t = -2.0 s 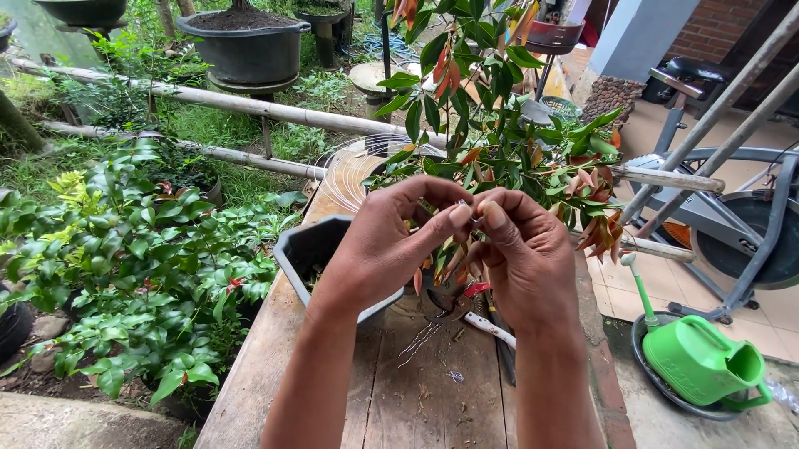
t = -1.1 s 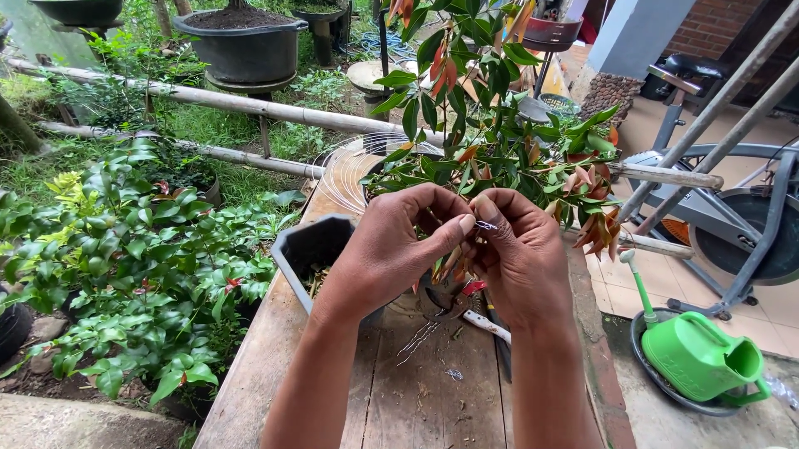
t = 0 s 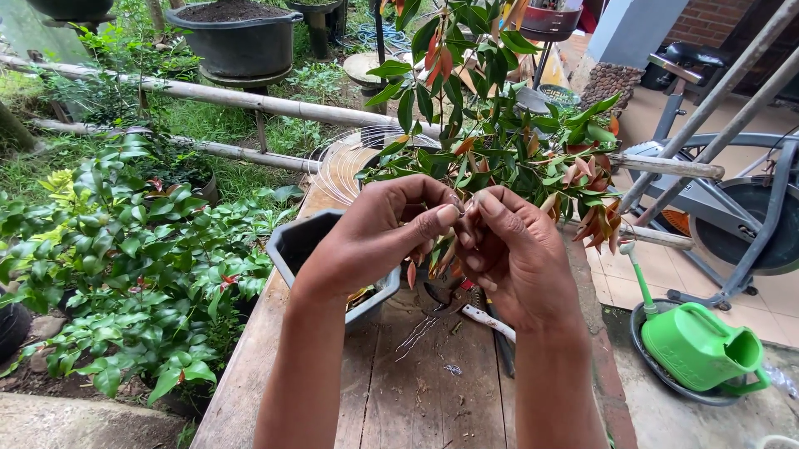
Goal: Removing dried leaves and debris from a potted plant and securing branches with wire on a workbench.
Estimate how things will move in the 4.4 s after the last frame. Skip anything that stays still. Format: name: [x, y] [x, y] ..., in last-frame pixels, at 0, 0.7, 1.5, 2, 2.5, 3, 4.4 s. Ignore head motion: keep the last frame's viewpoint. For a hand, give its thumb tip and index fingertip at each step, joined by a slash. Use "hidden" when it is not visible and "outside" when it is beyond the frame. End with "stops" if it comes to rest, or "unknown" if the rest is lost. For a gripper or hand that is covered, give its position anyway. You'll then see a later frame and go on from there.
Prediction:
short twisted silver wire: [463, 211] [457, 210] [432, 232] [421, 240] [423, 252] [423, 251] [433, 251]
left hand: [457, 214]/[459, 216] [452, 213]/[459, 210] [405, 248]/[405, 255] [403, 243]/[403, 244] [401, 257]/[405, 261] [410, 251]/[410, 252] [422, 251]/[423, 256]
right hand: [482, 199]/[477, 212] [467, 207]/[461, 207] [449, 230]/[448, 233] [432, 253]/[434, 220] [425, 266]/[428, 252] [430, 268]/[432, 259] [443, 266]/[438, 247]

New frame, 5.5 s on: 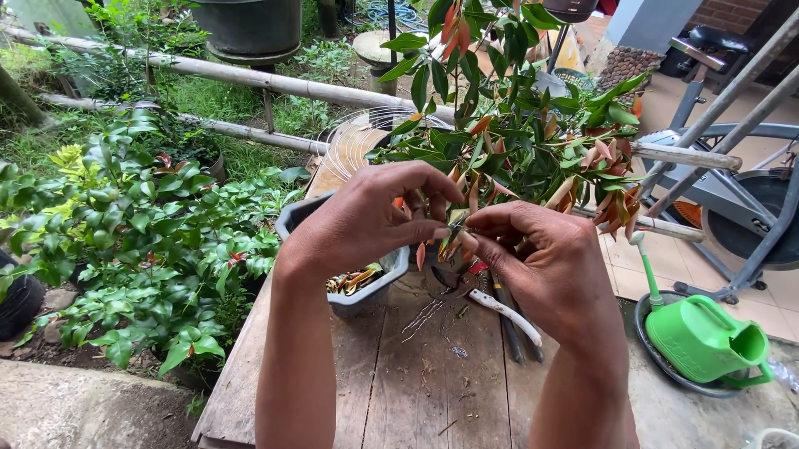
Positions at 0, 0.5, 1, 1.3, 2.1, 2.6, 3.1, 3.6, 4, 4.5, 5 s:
short twisted silver wire: [456, 229] [456, 227] [456, 229] [450, 234] [454, 220] [451, 217] [470, 205] [462, 207] [475, 227] [475, 203] [464, 204]
left hand: [448, 235]/[461, 204] [452, 225]/[451, 219] [448, 229]/[440, 231] [438, 234]/[430, 235] [445, 213]/[435, 223] [455, 205]/[449, 215] [465, 210]/[468, 208] [457, 206]/[457, 210] [465, 231]/[459, 239] [462, 203]/[455, 235] [463, 198]/[455, 209]
right hand: [462, 243]/[465, 218] [464, 240]/[460, 225] [471, 235]/[470, 231] [467, 239]/[468, 233] [469, 216]/[454, 222] [458, 227]/[452, 227] [477, 207]/[476, 205] [466, 214]/[463, 210] [492, 229]/[493, 226] [492, 214]/[488, 213] [468, 214]/[466, 203]

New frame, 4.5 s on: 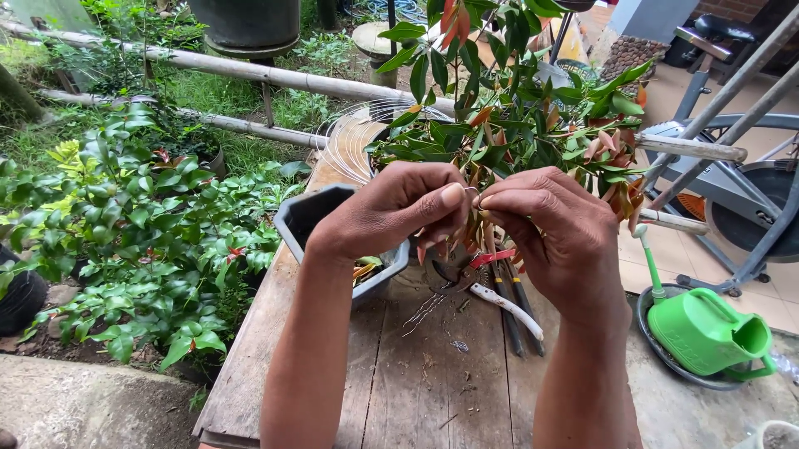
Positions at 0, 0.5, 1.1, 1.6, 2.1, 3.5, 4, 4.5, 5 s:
short twisted silver wire: [473, 195] [461, 196] [467, 169] [481, 164] [420, 210] [423, 298] [422, 299] [437, 277] [424, 291]
left hand: [459, 195]/[453, 227] [460, 189]/[453, 201] [464, 156]/[472, 161] [476, 151]/[480, 143] [418, 202]/[417, 191] [423, 284]/[422, 306] [416, 280]/[427, 303] [372, 281]/[368, 274] [360, 277]/[365, 285]
right hand: [490, 206]/[486, 205] [466, 206]/[464, 194] [466, 177]/[471, 169] [476, 178]/[472, 175] [426, 239]/[415, 222] [428, 297]/[424, 296] [430, 294]/[424, 291] [450, 290]/[446, 288] [436, 308]/[434, 304]

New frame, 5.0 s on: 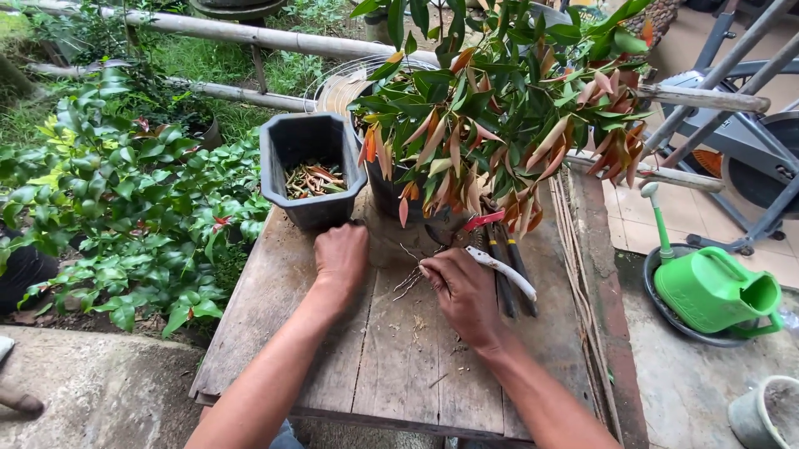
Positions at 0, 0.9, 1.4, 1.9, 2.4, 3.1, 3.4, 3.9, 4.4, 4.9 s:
short twisted silver wire: [411, 254] [418, 251] [416, 254] [419, 259] [423, 263] [418, 259] [420, 262] [428, 261] stops
left hand: [352, 242]/[357, 251] [409, 243]/[409, 245] [412, 250]/[418, 255] [414, 253]/[415, 254] [421, 263]/[422, 260] [417, 253]/[421, 256] [418, 255]/[421, 260] [427, 258]/[428, 261] [432, 259]/[433, 263] [427, 261]/[426, 265]
right hand: [423, 271]/[421, 267] [432, 260]/[425, 255] [423, 264]/[422, 246] [420, 261]/[418, 259] [428, 263]/[426, 253] [426, 264]/[427, 261] [428, 262]/[426, 259] [440, 257]/[428, 268] [454, 253]/[440, 259] [451, 265]/[440, 266]

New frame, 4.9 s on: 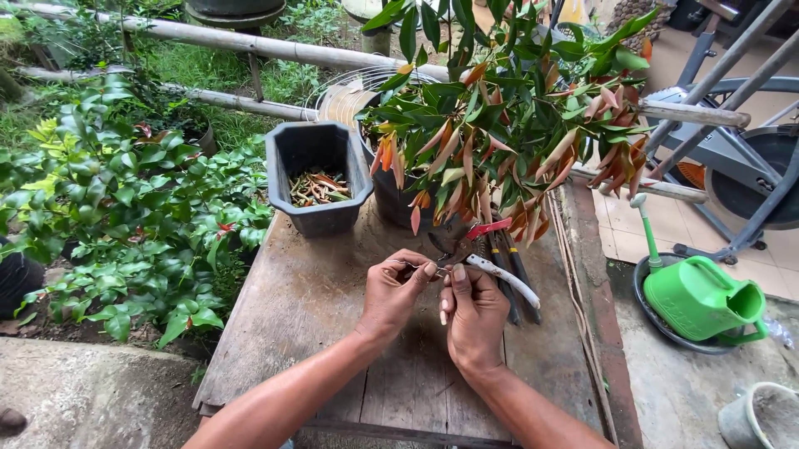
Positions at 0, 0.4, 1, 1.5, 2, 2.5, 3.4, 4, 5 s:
short twisted silver wire: [442, 268] [440, 262] [438, 265] [437, 270] [439, 270] [442, 267] [443, 268] [423, 253] [434, 262]
pruning shears with red and white handles: [473, 253] [473, 253] [473, 253] [473, 253] [473, 253] [473, 253] [473, 253] [476, 254] [496, 247]
left hand: [436, 265]/[435, 269] [427, 261]/[435, 263] [427, 260]/[436, 264] [430, 271]/[428, 268] [433, 272]/[426, 276] [435, 276]/[427, 277] [436, 280]/[430, 285] [416, 269]/[409, 272] [414, 278]/[409, 278]
right hand: [459, 270]/[449, 271] [465, 261]/[453, 265] [453, 264]/[446, 266] [447, 270]/[443, 270] [449, 267]/[446, 265] [458, 252]/[450, 261] [456, 254]/[447, 265] [480, 269]/[500, 246] [510, 269]/[513, 254]

